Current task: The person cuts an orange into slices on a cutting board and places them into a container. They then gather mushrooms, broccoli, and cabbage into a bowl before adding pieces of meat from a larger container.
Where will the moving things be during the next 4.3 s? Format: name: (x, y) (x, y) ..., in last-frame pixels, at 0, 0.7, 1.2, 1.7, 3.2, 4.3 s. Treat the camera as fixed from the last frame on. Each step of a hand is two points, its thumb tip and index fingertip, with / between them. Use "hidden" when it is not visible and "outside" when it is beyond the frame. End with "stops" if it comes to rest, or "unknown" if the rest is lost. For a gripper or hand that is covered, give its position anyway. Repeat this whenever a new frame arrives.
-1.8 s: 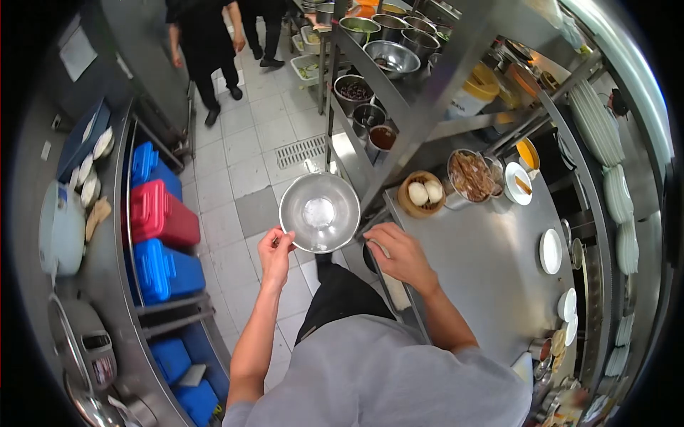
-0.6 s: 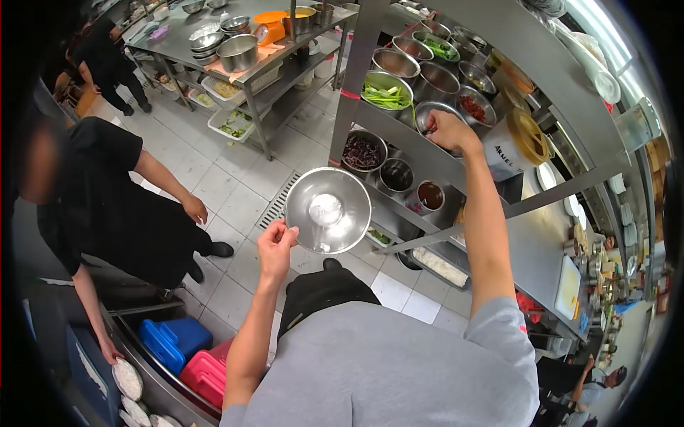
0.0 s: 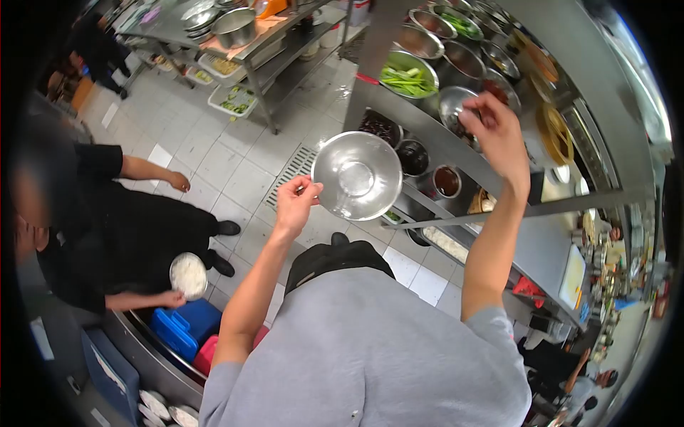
steel mixing bowl: (356, 176) (285, 183) (215, 148) (189, 112) (200, 112) (189, 98)
dark mushrooms: (467, 117) (286, 191) (217, 155) (189, 116) (198, 115) (189, 102)
left hand: (320, 184)/(316, 193) (265, 195)/(261, 198) (204, 163)/(197, 164) (175, 123)/(171, 122) (191, 112)/(190, 110) (179, 99)/(177, 98)
right hand: (462, 115)/(468, 111) (302, 175)/(305, 170) (333, 197)/(335, 197) (281, 137)/(280, 142) (220, 110)/(222, 106) (245, 104)/(250, 100)

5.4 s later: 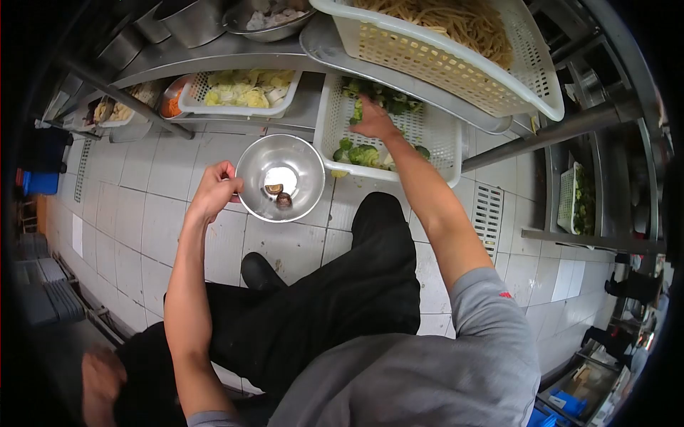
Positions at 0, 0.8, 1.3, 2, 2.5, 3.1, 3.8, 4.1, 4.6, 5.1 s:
steel mixing bowl: (280, 178) (281, 180) (278, 177) (272, 173) (252, 152) (257, 158) (261, 160) (271, 159) (220, 160) (178, 161)
dark mushrooms: (279, 194) (289, 197) (282, 190) (272, 181) hidden hidden hidden (271, 167) hidden hidden
handful of broccoli florets: (361, 111) (287, 185) (279, 182) (273, 182) (257, 162) (259, 169) (262, 167) (269, 168) (220, 169) (177, 169)
broccoli floret: hidden hidden (405, 142) (378, 124) (258, 141) (259, 151) (264, 149) hidden hidden hidden
broccoli floret: hidden hidden hidden hidden hidden hidden (391, 104) (282, 142) (204, 161) (166, 162)
white cabbage basket: (240, 92) (240, 92) (240, 92) (240, 92) (240, 92) (240, 92) (240, 92) (240, 92) (240, 92) (208, 102)
left hand: (242, 184)/(234, 182) (240, 185)/(235, 182) (240, 182)/(232, 181) (235, 179)/(227, 179) (223, 174)/(211, 174) (222, 174)/(214, 176) (229, 173)/(220, 173) (238, 169)/(229, 169) (194, 175)/(185, 180) (158, 174)/(151, 179)
right hand: (353, 125)/(360, 99) (377, 136)/(376, 114) (407, 152)/(404, 134) (366, 128)/(373, 116) (404, 141)/(403, 127) (388, 107)/(387, 94) (383, 110)/(389, 98) (305, 135)/(310, 111) (306, 150)/(306, 130) (239, 134)/(251, 127)

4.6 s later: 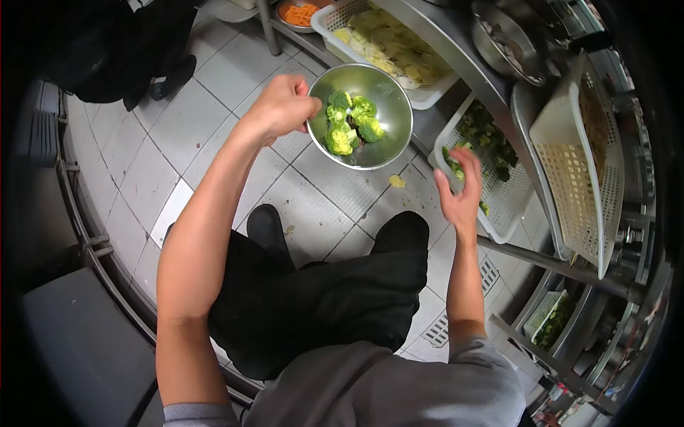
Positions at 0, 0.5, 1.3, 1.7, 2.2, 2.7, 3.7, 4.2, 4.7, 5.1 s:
steel mixing bowl: (359, 116) (293, 74) (281, 75) (287, 79) (285, 80) (286, 70) (290, 56) (277, 45) (276, 45) (286, 48)
handful of broccoli florets: (352, 124) (286, 82) (276, 83) (282, 87) (279, 89) (283, 82) (287, 77) (282, 69) (277, 72) (290, 76)
broccoli floret: (340, 102) (277, 65) (264, 65) (271, 69) (268, 71) (266, 68) hidden hidden hidden hidden
white cabbage basket: (387, 48) (369, 46) stops
handful of cabbage leaves: hidden hidden hidden hidden hidden (410, 59) (291, 49) (282, 43) (285, 47) (296, 50)
left hand: (313, 106)/(301, 104) (255, 70)/(243, 70) (237, 79)/(227, 78) (244, 80)/(234, 82) (241, 83)/(231, 83) (243, 78)/(233, 80) (248, 70)/(237, 69) (240, 68)/(233, 67) (241, 66)/(232, 67) (249, 66)/(240, 65)
right hand: (440, 171)/(451, 154) (371, 98)/(385, 100) (403, 61)/(417, 40) (403, 56)/(420, 31) (371, 91)/(372, 59) (404, 47)/(418, 36) (356, 37)/(360, 24) (355, 61)/(380, 46) (382, 54)/(386, 49) (359, 60)/(363, 48)

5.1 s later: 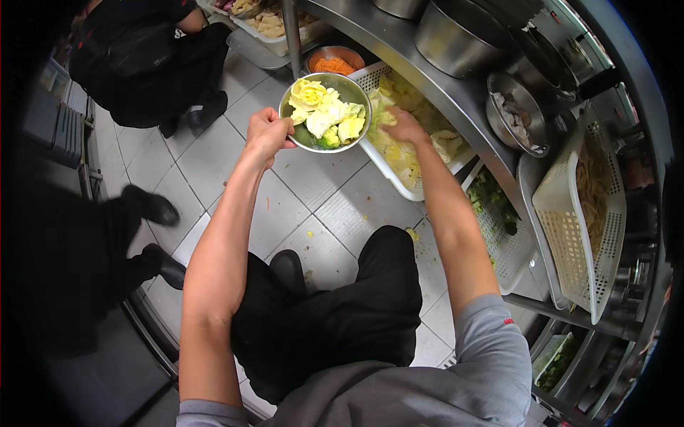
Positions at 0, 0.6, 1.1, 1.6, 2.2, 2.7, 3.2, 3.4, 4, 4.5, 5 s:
steel mixing bowl: (325, 112) (330, 116) (341, 126) (348, 122) (344, 119) (340, 126) (336, 123) (324, 118) (323, 117) (327, 112) (318, 107)
handful of broccoli florets: (327, 140) (331, 146) (341, 153) (344, 151) (346, 149) (340, 153) (336, 150) (325, 145) (326, 144) (330, 140) (321, 135)
handful of cabbage leaves: (333, 115) (337, 122) (343, 131) (345, 136) (345, 129) (339, 131) (333, 127) (323, 122) (320, 121) (325, 116) (316, 111)
pale cabbage leaf: hidden (392, 83) (343, 87) (335, 102) (322, 94) (320, 99) (355, 80) (397, 121) (357, 81) (346, 88) hidden
left hand: (291, 125)/(283, 123) (295, 128)/(285, 126) (306, 132)/(296, 128) (314, 127)/(304, 126) (308, 126)/(298, 124) (305, 127)/(293, 128) (299, 128)/(290, 127) (288, 126)/(278, 125) (286, 127)/(275, 126) (287, 123)/(277, 124) (279, 122)/(268, 124)
right hand: (385, 123)/(389, 111) (390, 112)/(389, 101) (347, 104)/(355, 81) (347, 113)/(354, 110) (375, 100)/(387, 75) (350, 95)/(347, 83) (374, 72)/(370, 61) (406, 115)/(404, 103) (368, 97)/(366, 81) (370, 137)/(373, 109) outside

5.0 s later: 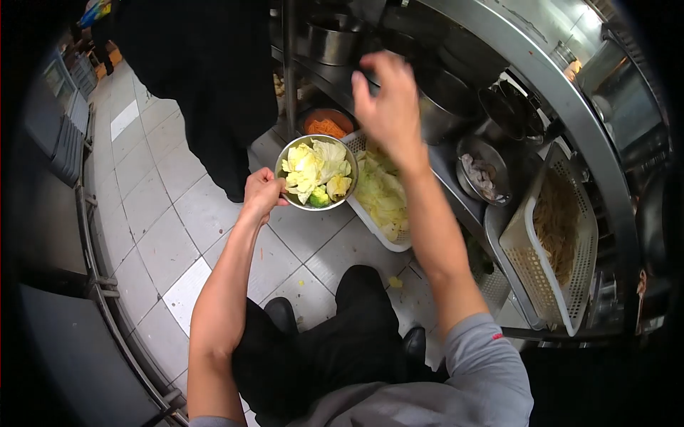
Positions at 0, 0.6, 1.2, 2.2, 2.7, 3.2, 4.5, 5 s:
steel mixing bowl: (316, 172) (300, 173) (306, 174) (315, 171) (308, 161) (293, 171) outside outside
handful of broccoli florets: (318, 196) (303, 197) (310, 198) (320, 196) (315, 186) hidden outside outside
handful of cabbage leaves: (314, 175) (298, 176) (304, 175) (309, 176) (305, 164) (289, 173) outside outside
pale mushroom slices: hidden hidden hidden (327, 157) (321, 149) (302, 157) outside outside
left hand: (283, 182)/(273, 184) (269, 185)/(259, 187) (274, 184)/(264, 186) (284, 184)/(274, 185) (281, 177)/(273, 179) (268, 190)/(262, 191) unknown
right hand: (360, 77)/(369, 65) (374, 68)/(375, 64) (356, 36)/(369, 30) (327, 115)/(331, 117) (410, 43)/(418, 19) (440, 17)/outside (521, 35)/(534, 27) outside

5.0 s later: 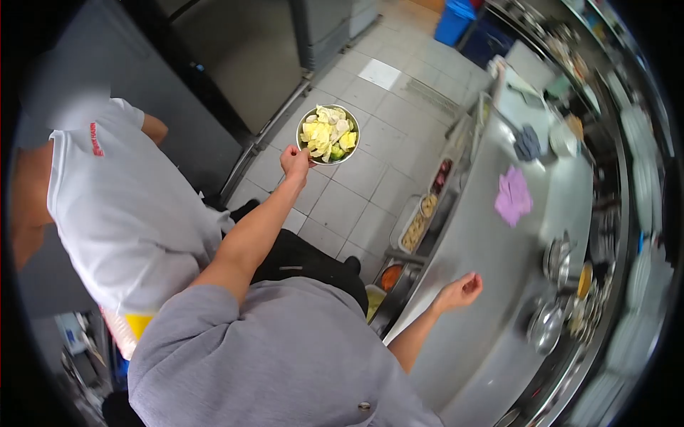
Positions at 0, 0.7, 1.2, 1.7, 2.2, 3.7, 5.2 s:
steel mixing bowl: (328, 135) (310, 140) (346, 168) (385, 216) (372, 218) (300, 245) (247, 253)
handful of broccoli florets: (337, 153) (328, 145) (359, 158) hidden hidden (306, 228) (253, 239)
handful of cabbage leaves: (323, 136) (309, 144) (349, 171) (387, 218) (374, 220) (303, 247) (250, 255)
pale mushroom slices: (338, 123) (302, 127) (329, 161) (370, 215) (357, 213) (286, 245) (234, 253)
steel refrigerator door: (57, 152) (57, 152) (172, 176) (124, 166) (158, 284) (251, 374) (251, 374)
left hand: (308, 150)/(302, 153) (307, 164)/(307, 169) (371, 185)/(375, 190) (405, 224)/(411, 228) (392, 230)/(396, 234) (324, 249)/(326, 251) (266, 258)/(269, 262)
right hand: (473, 274)/(476, 275) (303, 82)/(300, 83) (212, 96)/(187, 85) (209, 116)/(187, 95) (280, 272)/(231, 229) (234, 201)/(233, 202) (193, 236)/(191, 238)

